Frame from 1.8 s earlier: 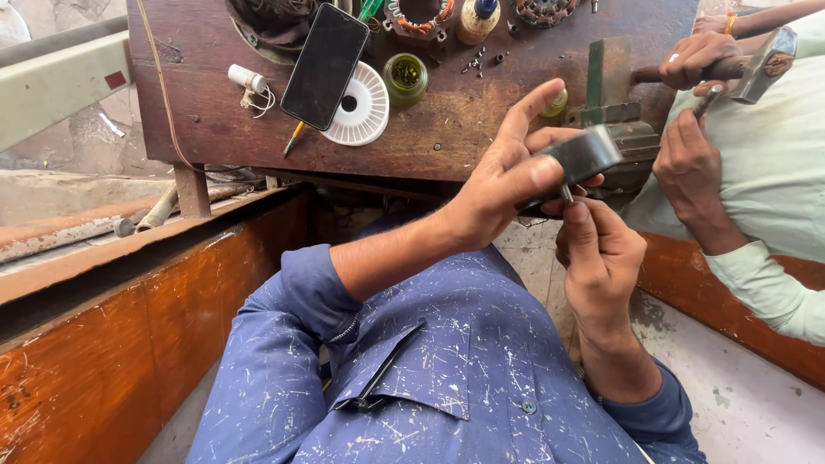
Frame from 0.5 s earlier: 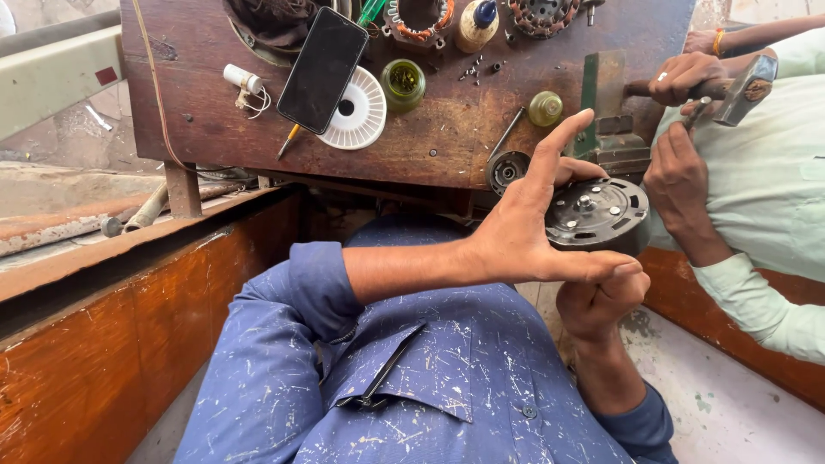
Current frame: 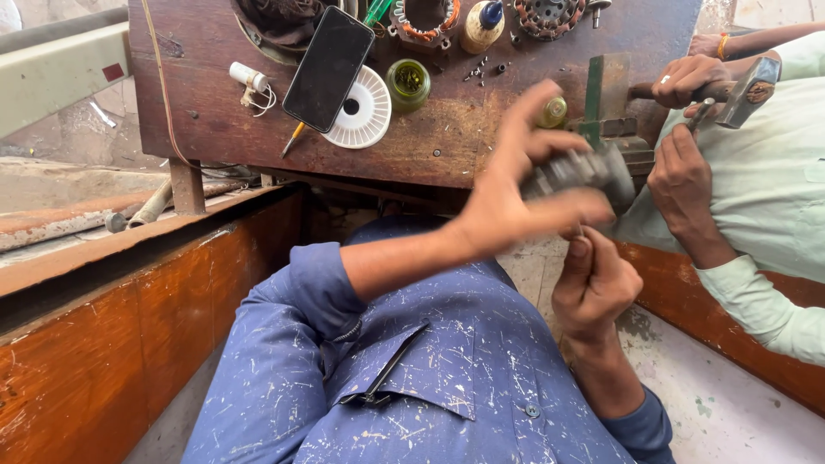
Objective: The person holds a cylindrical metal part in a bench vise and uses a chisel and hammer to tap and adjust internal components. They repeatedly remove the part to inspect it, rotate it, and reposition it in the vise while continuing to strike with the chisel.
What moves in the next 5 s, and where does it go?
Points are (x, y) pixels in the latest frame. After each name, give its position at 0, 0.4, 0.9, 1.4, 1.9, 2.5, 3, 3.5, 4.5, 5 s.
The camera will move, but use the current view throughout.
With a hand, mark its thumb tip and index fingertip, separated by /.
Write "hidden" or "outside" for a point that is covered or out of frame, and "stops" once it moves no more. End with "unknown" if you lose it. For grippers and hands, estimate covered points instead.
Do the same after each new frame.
dark round motor cover: (580, 179) (502, 174) outside outside outside outside hidden hidden hidden hidden
short steel shaft: (579, 228) (571, 192) outside outside (467, 111) (449, 133) stops
grey cylindrical motor cover: (519, 173) (519, 173) (519, 173) (519, 173) (519, 173) (519, 173) (519, 173) (500, 164) (466, 185) (481, 188)
left hand: (580, 209)/(537, 94) (492, 124)/(518, 160) (456, 148)/(445, 130) (460, 162)/(445, 135) (463, 171)/(450, 143) (461, 169)/(446, 140) (454, 173)/(442, 147) (475, 154)/(472, 139) (467, 189)/(466, 163) (482, 186)/(483, 167)
right hand: (578, 237)/(572, 235) (546, 188)/(552, 185) outside outside (469, 114)/(478, 111) (455, 28)/(456, 21) (495, 167)/(519, 109) (492, 188)/(531, 128) (473, 198)/(487, 165) (488, 199)/(502, 168)

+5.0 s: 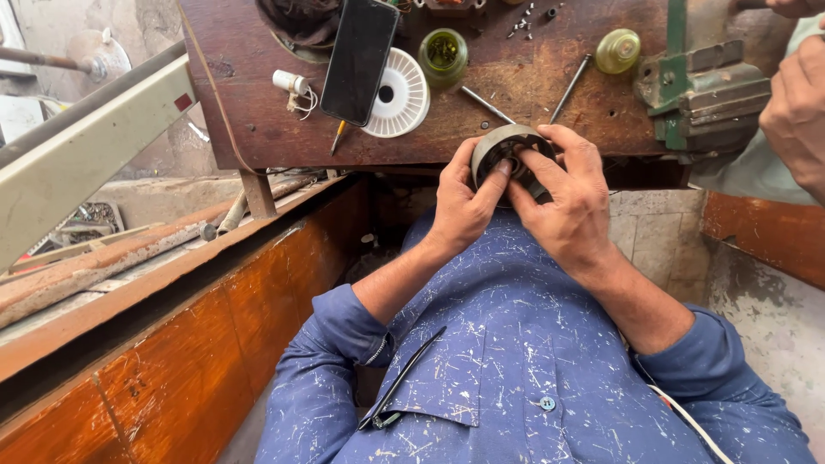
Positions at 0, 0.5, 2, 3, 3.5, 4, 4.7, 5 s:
grey cylindrical motor cover: (513, 162) (470, 173) (432, 186) (445, 191) (490, 201) (533, 205) (520, 217) (512, 222)
left hand: (505, 166)/(505, 144) (470, 169)/(472, 157) (459, 196)/(524, 125) (466, 186)/(530, 127) (500, 204)/(506, 109) (518, 211)/(528, 149) (511, 218)/(525, 179) (506, 220)/(523, 182)
right hand: (510, 181)/(521, 147) (552, 100)/(555, 86) (519, 189)/(529, 164) (513, 183)/(529, 166) (553, 187)/(544, 163) (567, 195)/(553, 174) (551, 206)/(538, 176) (550, 209)/(530, 178)

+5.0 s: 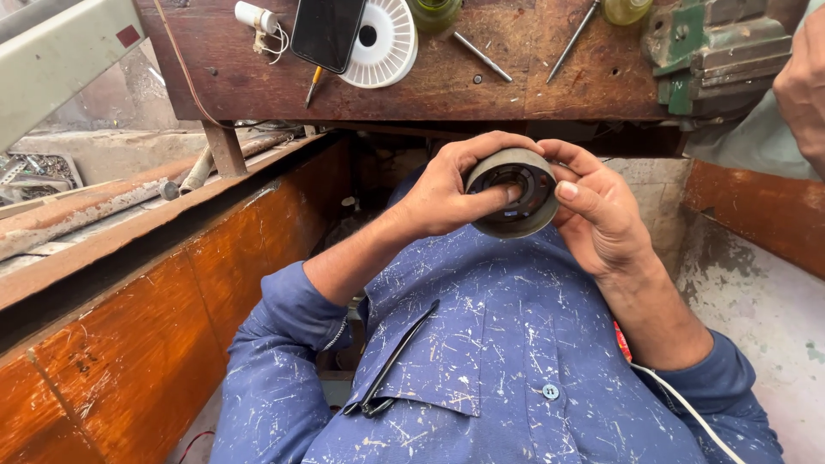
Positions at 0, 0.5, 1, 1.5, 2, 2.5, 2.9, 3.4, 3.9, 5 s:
grey cylindrical motor cover: (512, 193) (510, 208) (511, 206) (514, 186) (527, 181) (531, 179) (526, 181) (526, 176) (535, 142) (475, 97)
left hand: (516, 195)/(538, 151) (516, 211)/(543, 164) (510, 207)/(534, 164) (516, 188)/(525, 159) (523, 172)/(531, 157) (530, 164)/(532, 159) (528, 165)/(530, 161) (528, 162)/(529, 156) (532, 123)/(542, 114) (483, 97)/(473, 72)
right hand: (566, 183)/(543, 147) (547, 184)/(531, 155) (555, 179)/(535, 160) (540, 198)/(562, 141) (551, 173)/(584, 137) (553, 168)/(585, 136) (546, 168)/(574, 131) (546, 163)/(577, 146) (552, 116)/(588, 68) outside

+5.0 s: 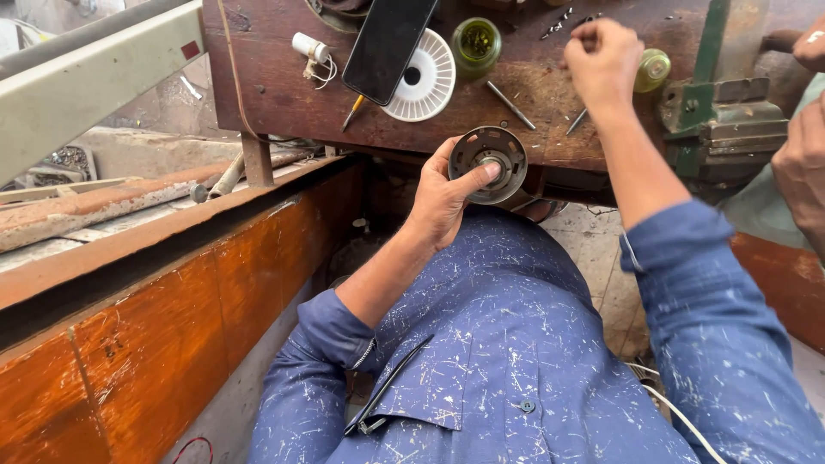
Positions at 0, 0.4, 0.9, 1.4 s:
grey cylindrical motor cover: (487, 165) (513, 153) (539, 151) (494, 194)
left hand: (495, 167)/(487, 142) (515, 147)/(517, 131) (530, 143)/(549, 142) (528, 169)/(538, 179)
right hand: (577, 43)/(574, 35) (548, 164)/(535, 160) (562, 184)/(550, 174) (526, 247)/(551, 235)

